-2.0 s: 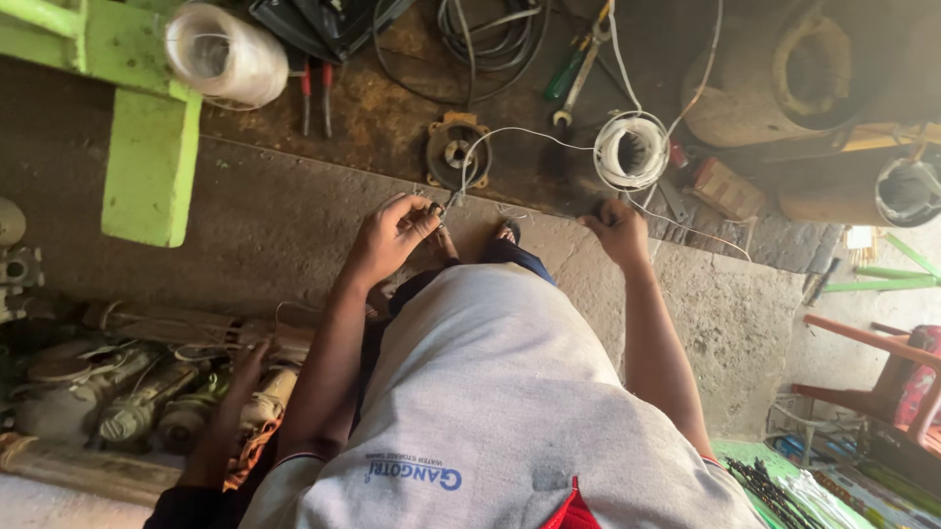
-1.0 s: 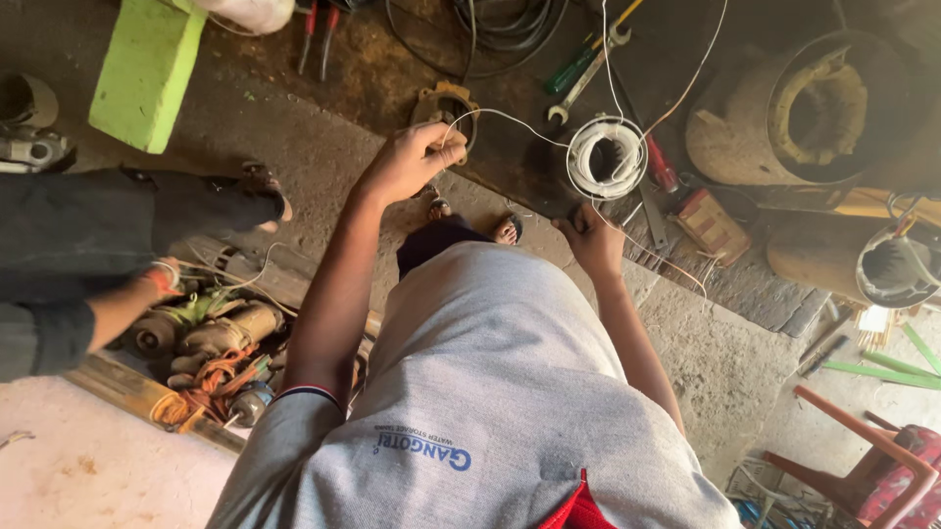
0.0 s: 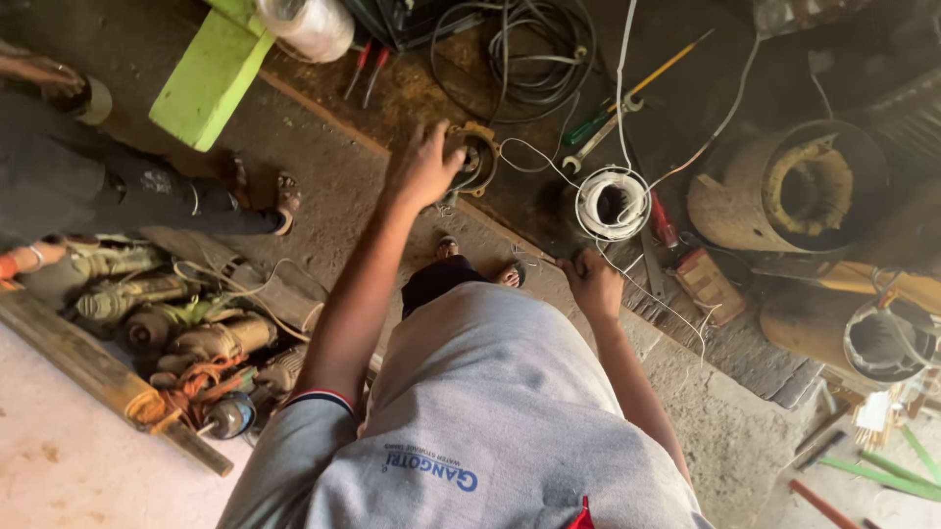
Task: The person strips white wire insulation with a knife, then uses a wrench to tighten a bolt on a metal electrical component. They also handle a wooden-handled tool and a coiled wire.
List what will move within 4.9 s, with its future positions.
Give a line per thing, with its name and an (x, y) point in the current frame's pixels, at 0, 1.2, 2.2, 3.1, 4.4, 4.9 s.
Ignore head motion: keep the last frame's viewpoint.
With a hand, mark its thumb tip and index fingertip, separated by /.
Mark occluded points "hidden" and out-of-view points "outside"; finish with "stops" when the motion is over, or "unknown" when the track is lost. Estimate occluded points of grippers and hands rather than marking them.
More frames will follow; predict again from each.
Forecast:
round brass motor end cover: (473, 157) (473, 157) (473, 157) (473, 157) (473, 157) (462, 130)
long grey power cable: (507, 73) (483, 71) (476, 75) (493, 92) outside outside
orange bottle with nozzle: hidden hidden hidden hidden (417, 194) (495, 203)
thin dark knife blade: (550, 262) (549, 260) (502, 257) (497, 283) (497, 283) hidden
left hand: (458, 151)/(440, 117) (460, 222)/(460, 213) (418, 227)/(423, 207) (65, 246)/outside (411, 233)/(425, 168) (470, 111)/(440, 82)
right hand: (557, 261)/(584, 274) (566, 250)/(587, 259) (516, 253)/(533, 260) (490, 248)/(504, 245) (389, 220)/(418, 161) (470, 215)/(513, 187)

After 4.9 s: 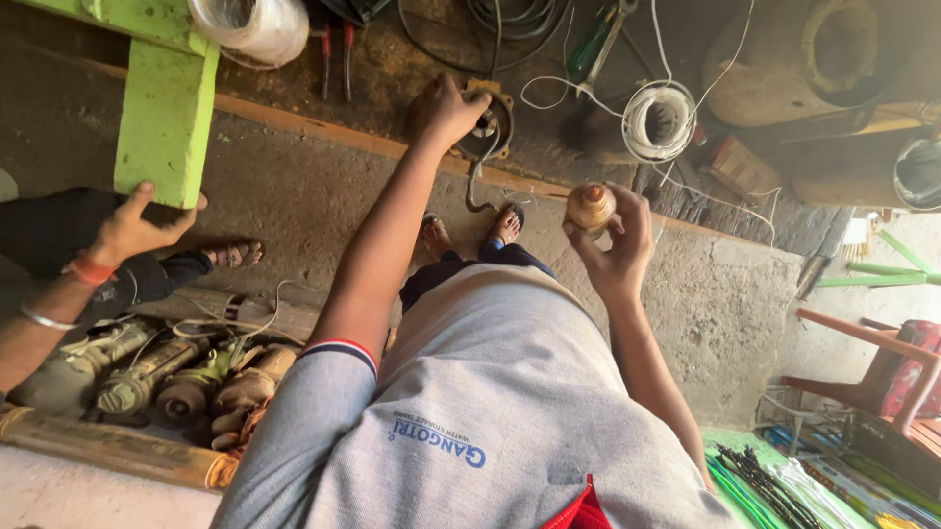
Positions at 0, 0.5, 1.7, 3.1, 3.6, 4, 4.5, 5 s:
round brass motor end cover: (485, 122) (491, 125) (465, 160) (471, 161) (477, 158) (473, 161) stops
long grey power cable: (497, 37) (497, 37) (497, 37) (497, 37) (497, 37) (497, 37) (497, 37) (502, 136)
orange bottle with nozzle: (590, 207) (578, 177) (514, 149) (517, 148) (644, 216) (711, 182) (699, 194) (699, 194)
left hand: (491, 101)/(445, 77) (508, 158)/(483, 96) (486, 181)/(462, 131) (491, 181)/(466, 129) (483, 181)/(462, 130) (480, 187)/(461, 130) stops
right hand: (566, 226)/(605, 187) (556, 194)/(595, 150) (524, 168)/(520, 126) (524, 170)/(529, 129) (630, 220)/(669, 201) (682, 190)/(726, 186) (613, 229)/(613, 227) (457, 223)/(456, 208)

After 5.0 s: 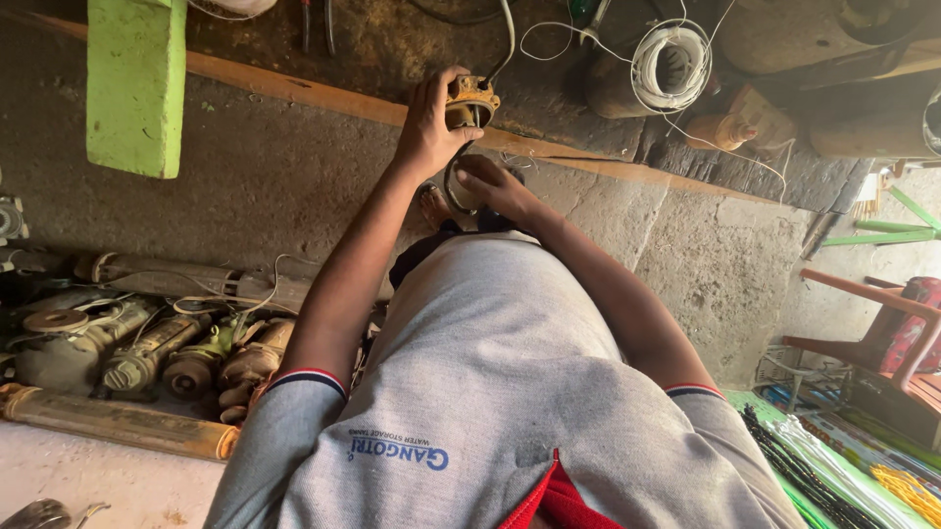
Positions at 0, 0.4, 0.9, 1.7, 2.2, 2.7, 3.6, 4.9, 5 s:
round brass motor end cover: (470, 101) (462, 92) (473, 75) (489, 81) (531, 108) (567, 131) (546, 117) (478, 10) (478, 10)
long grey power cable: (510, 44) (489, 133) (530, 132) (550, 52) (525, 106) (579, 172) (600, 209) (557, 5) (555, 17)
left hand: (481, 138)/(460, 73) (492, 113)/(448, 49) (483, 75)/(451, 25) (501, 51)/(480, 55) (490, 56)/(481, 48) (516, 50)/(496, 49) (500, 43)/(485, 34) outside outside
right hand: (462, 175)/(461, 161) (479, 160)/(477, 151) (547, 176)/(515, 92) (554, 75)/(530, 63) (522, 103)/(506, 132) (561, 171)/(544, 198) (577, 269)/(557, 279) (598, 66)/(593, 55) (573, 63)/(581, 38)

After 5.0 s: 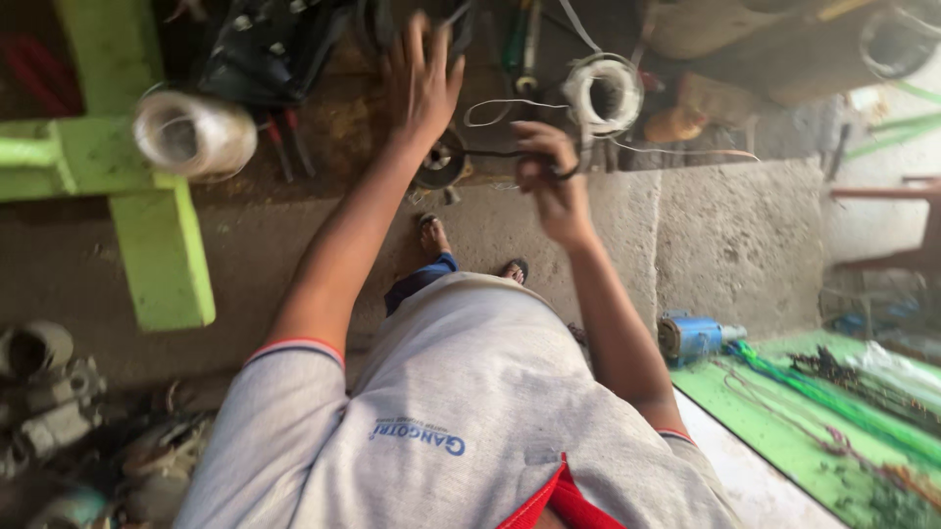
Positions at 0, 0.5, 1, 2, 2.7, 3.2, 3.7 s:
round brass motor end cover: (443, 159) (487, 148) (493, 157) (504, 120) (468, 145) (453, 142) (453, 142)
long grey power cable: (497, 153) (495, 92) (486, 111) (610, 208) (600, 257) (541, 225) (542, 226)
left hand: (458, 60)/(442, 30) (464, 97)/(456, 95) (466, 83)/(440, 76) (460, 62)/(447, 60) (437, 67)/(401, 69) (437, 80)/(430, 69) (419, 38)/(409, 27)
right hand: (527, 163)/(526, 145) (522, 132)/(495, 128) (518, 136)/(504, 167) (648, 265)/(635, 310) (703, 290)/(681, 288) (649, 276)/(649, 236) (554, 240)/(551, 222)

